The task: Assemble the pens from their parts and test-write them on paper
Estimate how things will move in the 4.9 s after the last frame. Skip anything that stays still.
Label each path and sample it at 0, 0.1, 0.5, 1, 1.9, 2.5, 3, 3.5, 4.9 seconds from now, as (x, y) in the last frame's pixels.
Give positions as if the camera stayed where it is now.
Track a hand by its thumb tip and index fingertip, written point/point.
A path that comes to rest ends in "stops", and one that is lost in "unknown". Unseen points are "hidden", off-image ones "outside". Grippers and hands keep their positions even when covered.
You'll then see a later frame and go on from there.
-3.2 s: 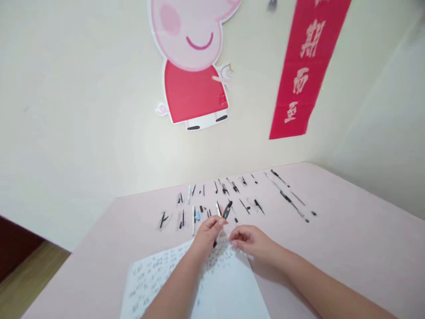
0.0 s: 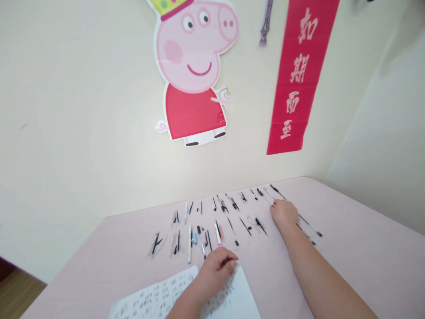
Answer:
clear pen barrel: hidden hidden hidden hidden hidden (261, 215) (261, 214) (259, 212) (217, 256)
black ink refill: (252, 192) (252, 192) (252, 192) (253, 193) (258, 203) (263, 212) stops
left hand: (234, 262)/(238, 263) (233, 262)/(238, 263) (232, 263)/(238, 263) (232, 262)/(238, 262) (233, 263)/(238, 263) (234, 264)/(239, 264) (233, 264)/(239, 265) (235, 259)/(235, 259) (211, 236)/(214, 242)
right hand: (274, 205)/(275, 205) (272, 204)/(272, 202) (258, 204)/(254, 199) (255, 200)/(250, 195) (261, 213)/(255, 206) (268, 221)/(261, 216) (267, 221)/(269, 225) (262, 219)/(264, 224) (268, 216)/(264, 214)

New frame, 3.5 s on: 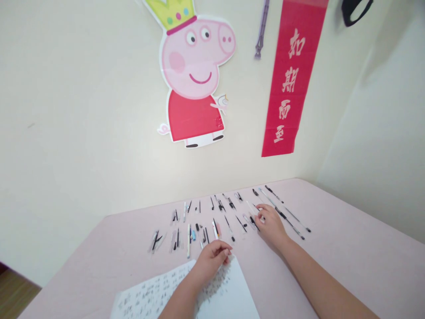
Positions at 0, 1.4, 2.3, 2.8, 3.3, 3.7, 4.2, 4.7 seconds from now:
clear pen barrel: (254, 209) (214, 249) (211, 239) (212, 241) (207, 244) (200, 240) (196, 233) (196, 233)
black ink refill: (258, 209) (259, 210) (259, 211) (266, 207) (246, 213) (235, 222) (232, 234) (232, 235)
left hand: (231, 250)/(231, 251) (209, 231)/(212, 236) (214, 233)/(216, 237) (216, 235)/(216, 239) (207, 229)/(208, 227) (201, 227)/(203, 223) (194, 228)/(194, 227) (193, 229)/(194, 227)
right hand: (257, 216)/(258, 221) (261, 214)/(258, 211) (272, 220)/(269, 218) (273, 216)/(269, 212) (246, 219)/(248, 223) (236, 230)/(240, 235) (238, 239)/(241, 243) (238, 239)/(241, 243)

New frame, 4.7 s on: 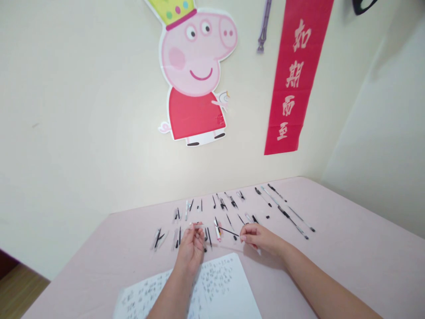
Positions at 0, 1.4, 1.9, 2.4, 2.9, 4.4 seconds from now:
clear pen barrel: (197, 231) (208, 231) (212, 234) (213, 234) (213, 233) (214, 230)
black ink refill: (234, 234) (222, 233) (220, 236) (219, 236) (217, 235) (214, 230)
left hand: (195, 227)/(196, 226) (212, 230)/(213, 229) (214, 233)/(216, 232) (215, 233)/(217, 232) (215, 233)/(216, 232) (209, 230)/(210, 228)
right hand: (240, 238)/(243, 242) (239, 237)/(238, 235) (236, 243)/(238, 241) (235, 242)/(238, 241) (234, 243)/(237, 244) (269, 217)/(266, 218)

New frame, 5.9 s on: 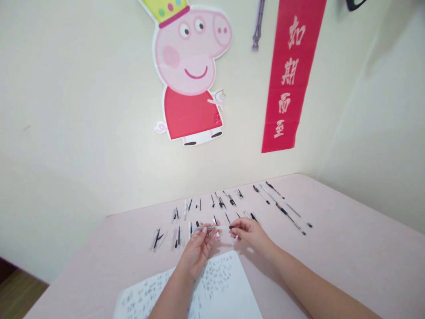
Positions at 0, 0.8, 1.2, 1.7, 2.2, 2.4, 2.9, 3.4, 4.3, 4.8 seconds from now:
right hand: (230, 230)/(231, 228) (231, 232)/(229, 231) (231, 231)/(230, 232) (232, 233)/(230, 234) (232, 233)/(228, 234) (232, 233)/(228, 233) (232, 234)/(231, 238) (234, 226)/(235, 243) (232, 231)/(233, 237) (234, 227)/(236, 245)

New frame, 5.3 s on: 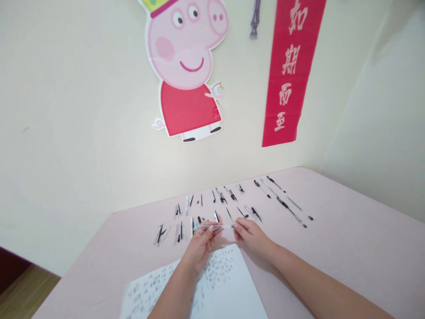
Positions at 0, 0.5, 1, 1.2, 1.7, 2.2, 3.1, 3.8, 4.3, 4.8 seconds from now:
clear pen barrel: (216, 227) (216, 226) (216, 227) (216, 228) (215, 227) (215, 227) (227, 225) (228, 265) (228, 268) (228, 272)
black ink refill: (214, 227) (214, 226) (214, 227) (215, 228) (214, 227) (213, 227) (226, 224) (227, 266) (227, 271) (226, 273)
small black pen end cap: (233, 226) (233, 225) (233, 226) (234, 228) (232, 227) (232, 226) (245, 228) (239, 249) (235, 253) (237, 259)
left hand: (213, 226)/(215, 224) (213, 227)/(215, 224) (214, 227)/(215, 225) (214, 227)/(216, 225) (214, 227)/(215, 225) (213, 226)/(214, 224) (214, 227)/(219, 234) (196, 293)/(212, 295) (197, 292)/(214, 293) (197, 292)/(215, 292)
right hand: (233, 223)/(237, 237) (233, 225)/(236, 235) (233, 225)/(236, 234) (234, 223)/(238, 237) (232, 224)/(236, 238) (232, 222)/(234, 235) (223, 221)/(215, 217) (217, 281)/(216, 281) (221, 285)/(219, 289) (224, 286)/(218, 291)

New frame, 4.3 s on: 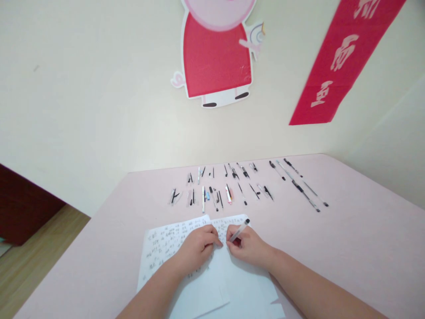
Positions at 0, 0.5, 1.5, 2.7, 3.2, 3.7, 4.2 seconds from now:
clear pen barrel: (238, 232) (238, 235) (238, 234) (243, 225) (248, 229) (271, 204) (280, 196)
black ink refill: (237, 234) (237, 236) (236, 235) (241, 227) (246, 228) (270, 202) (280, 194)
small black pen end cap: (247, 222) (248, 226) (247, 226) (257, 217) (263, 237) (274, 219) (277, 209)
right hand: (231, 244)/(229, 247) (233, 245)/(228, 248) (233, 244)/(229, 247) (232, 234)/(230, 236) (232, 225)/(227, 226) (266, 193)/(259, 188) (277, 189)/(274, 180)

